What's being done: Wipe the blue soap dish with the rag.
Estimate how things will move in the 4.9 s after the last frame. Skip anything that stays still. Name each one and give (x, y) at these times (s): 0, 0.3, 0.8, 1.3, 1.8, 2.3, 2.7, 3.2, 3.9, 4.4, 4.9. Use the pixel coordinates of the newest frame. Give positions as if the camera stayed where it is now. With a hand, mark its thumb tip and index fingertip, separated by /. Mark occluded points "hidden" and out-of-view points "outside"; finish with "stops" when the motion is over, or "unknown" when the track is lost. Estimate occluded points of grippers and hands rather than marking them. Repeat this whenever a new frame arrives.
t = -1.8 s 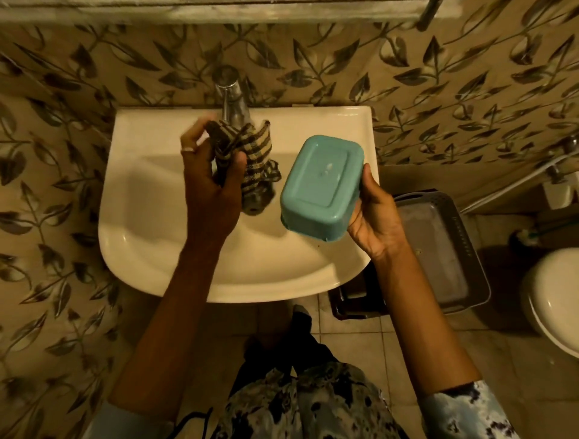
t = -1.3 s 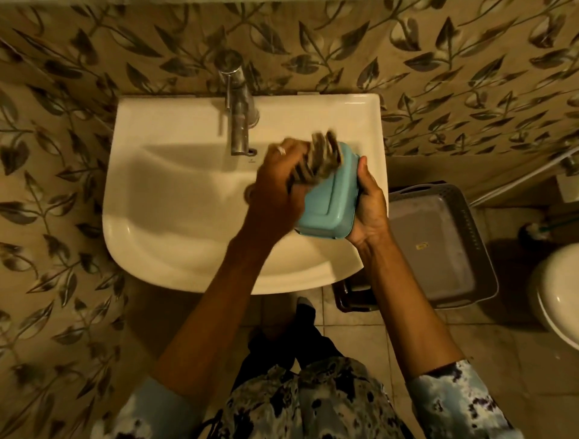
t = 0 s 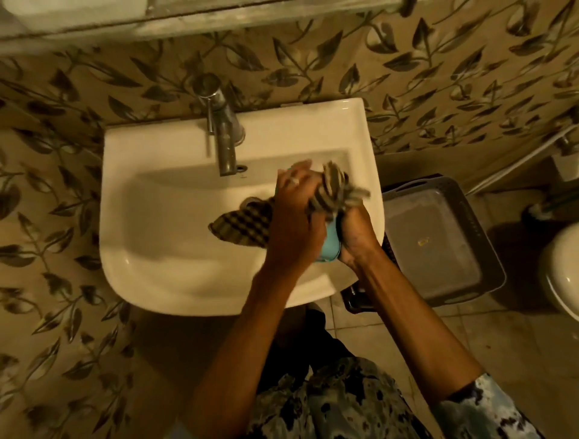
blue plastic soap dish: (321, 231) (312, 226) (311, 220) (299, 194) (316, 230) (318, 239) (328, 236) (329, 236) (317, 240) (323, 236) (331, 239)
checkered rag: (294, 204) (286, 175) (278, 172) (267, 220) (283, 275) (264, 227) (310, 214) (331, 233) (304, 200) (330, 233) (339, 266)
left hand: (319, 203)/(327, 181) (290, 187)/(289, 175) (282, 175)/(271, 162) (288, 194)/(280, 191) (289, 203)/(307, 212) (265, 173)/(284, 195) (303, 226)/(303, 212) (317, 252)/(312, 236) (307, 189)/(293, 184) (326, 234)/(325, 232) (329, 275)/(334, 257)
right hand: (330, 189)/(310, 194) (331, 186)/(313, 187) (338, 178)/(316, 183) (312, 171)/(293, 174) (321, 181)/(307, 196) (338, 221)/(312, 229) (338, 205)/(302, 223) (344, 212)/(312, 224) (332, 220)/(299, 223) (345, 219)/(312, 223) (351, 223)/(322, 223)

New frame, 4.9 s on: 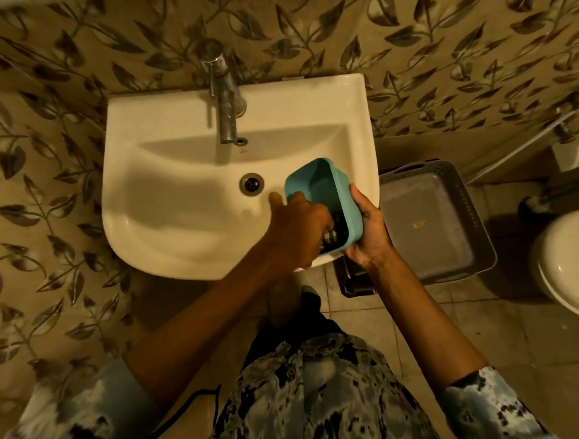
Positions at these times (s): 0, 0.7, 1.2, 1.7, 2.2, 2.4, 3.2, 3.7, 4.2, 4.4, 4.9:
blue plastic soap dish: (324, 205) (312, 174) (304, 185) (307, 197) (313, 192) (309, 209) (314, 168) (307, 167) (326, 166) (315, 177) (314, 182)
checkered rag: (331, 232) (312, 196) (284, 209) (274, 214) (309, 231) (286, 210) (293, 190) (310, 197) (188, 173) (167, 120) (190, 107)
left hand: (321, 240)/(327, 224) (286, 221)/(299, 203) (263, 156)/(299, 152) (280, 181)/(291, 161) (287, 245)/(306, 211) (280, 228)/(281, 198) (273, 155)/(291, 141) (296, 199)/(312, 190) (178, 159)/(181, 137) (161, 116)/(156, 96) (175, 123)/(163, 125)
right hand: (343, 187)/(316, 191) (332, 150)/(307, 148) (304, 171)/(296, 142) (308, 175)/(297, 153) (324, 170)/(312, 142) (317, 178)/(300, 160) (316, 148)/(303, 126) (321, 143)/(306, 137) (351, 157)/(329, 149) (335, 155)/(318, 159) (340, 170)/(326, 157)

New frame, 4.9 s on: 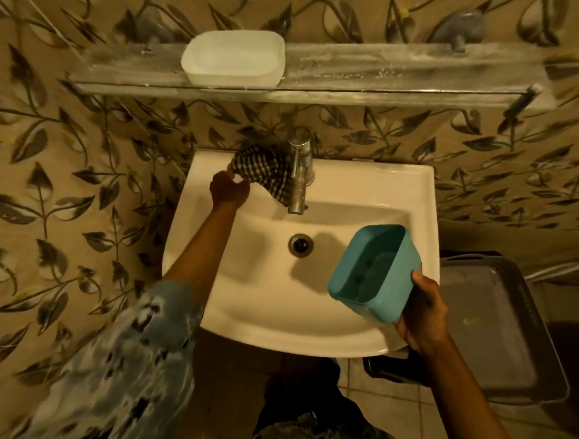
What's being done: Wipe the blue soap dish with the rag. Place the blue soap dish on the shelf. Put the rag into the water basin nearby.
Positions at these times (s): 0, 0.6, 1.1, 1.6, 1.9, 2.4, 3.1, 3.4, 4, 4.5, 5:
blue plastic soap dish: (375, 272) (327, 195) outside (340, 16) (342, 31) (338, 36) (336, 42) stops
checkered rag: (264, 171) (259, 194) (259, 194) (259, 194) (259, 194) (259, 194) (259, 194) (259, 194) (265, 170) hidden outside
left hand: (248, 183)/(236, 181) (311, 219)/(282, 171) (307, 28)/outside (317, 42)/outside (319, 53)/outside (307, 69)/(273, 12) (272, 74)/(246, 32) (250, 205)/(244, 196) (255, 166)/(242, 167) (211, 239)/(237, 229) (316, 266)/(324, 260)
right hand: (407, 269)/(392, 250) (345, 236)/(376, 187) (384, 33)/outside (370, 53)/(398, 8) (371, 67)/(400, 18) (372, 75)/(391, 26) (386, 86)/(415, 45) (380, 188)/(391, 166) (340, 296)/(345, 279) (259, 255)/(279, 198) (371, 254)/(366, 283)

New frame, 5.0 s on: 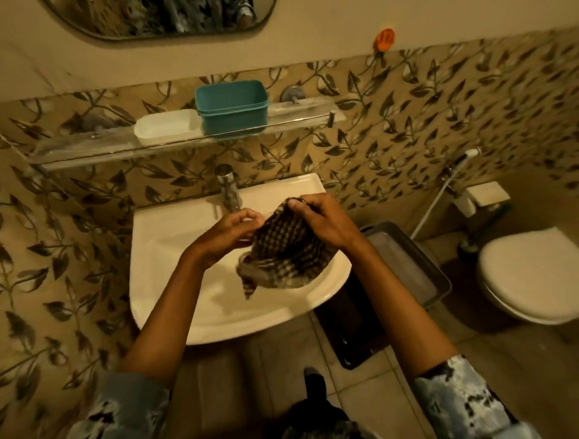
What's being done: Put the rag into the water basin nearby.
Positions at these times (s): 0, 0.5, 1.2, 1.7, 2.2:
checkered rag: (285, 249) (383, 245) (417, 202) (425, 201) (406, 253)
left hand: (265, 225)/(268, 224) (358, 206)/(353, 215) (387, 207)/(382, 214) (396, 227)/(393, 227) (395, 299)/(393, 294)
right hand: (291, 201)/(295, 221) (371, 222)/(372, 221) (415, 210)/(411, 210) (425, 218)/(418, 217) (418, 292)/(419, 292)

